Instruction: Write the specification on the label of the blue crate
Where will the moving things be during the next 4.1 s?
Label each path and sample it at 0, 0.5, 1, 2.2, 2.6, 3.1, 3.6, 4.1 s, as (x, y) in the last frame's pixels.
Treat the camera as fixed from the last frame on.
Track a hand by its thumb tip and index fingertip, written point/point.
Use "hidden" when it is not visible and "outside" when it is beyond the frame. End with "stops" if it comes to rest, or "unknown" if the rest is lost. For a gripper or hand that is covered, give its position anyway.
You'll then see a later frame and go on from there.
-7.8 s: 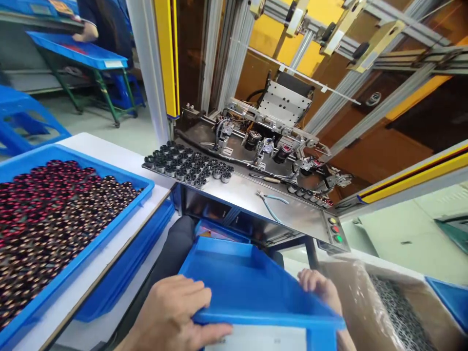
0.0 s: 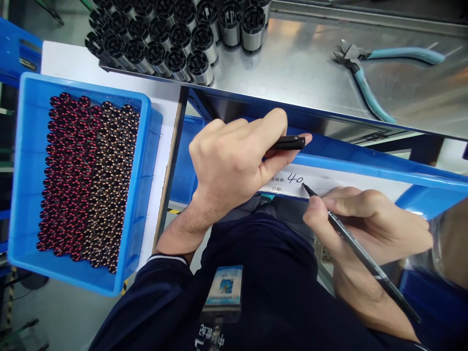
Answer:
empty blue crate with white label: (322, 164) (323, 164) (322, 162) (332, 161) (333, 161) (332, 160) (334, 159) (336, 158)
black marker pen: (361, 253) (359, 255) (375, 258) (384, 253) (384, 254) (402, 268) (395, 257) (391, 250)
black pen cap: (288, 143) (288, 143) (286, 142) (282, 141) stops
left hand: (331, 153)/(294, 134) (308, 146)/(277, 136) (309, 136)/(277, 137) (318, 143)/(269, 144) (307, 135)/(264, 148) (310, 132)/(266, 148) (305, 135)/(260, 152) (316, 133)/(264, 149)
right hand: (301, 202)/(329, 218) (299, 202)/(330, 224) (310, 203)/(344, 223) (319, 205)/(349, 222) (323, 202)/(355, 221) (330, 205)/(369, 229) (335, 207)/(367, 229) (337, 207)/(368, 230)

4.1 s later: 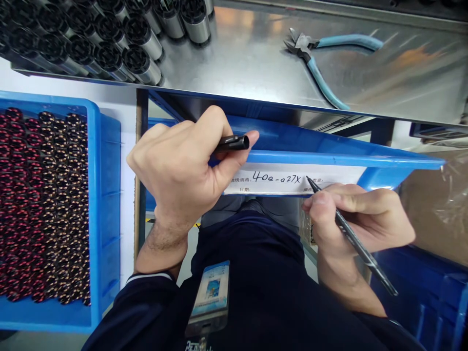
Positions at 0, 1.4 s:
black marker pen: (352, 236) (370, 247)
right hand: (303, 200)/(333, 219) (315, 196)/(344, 216)

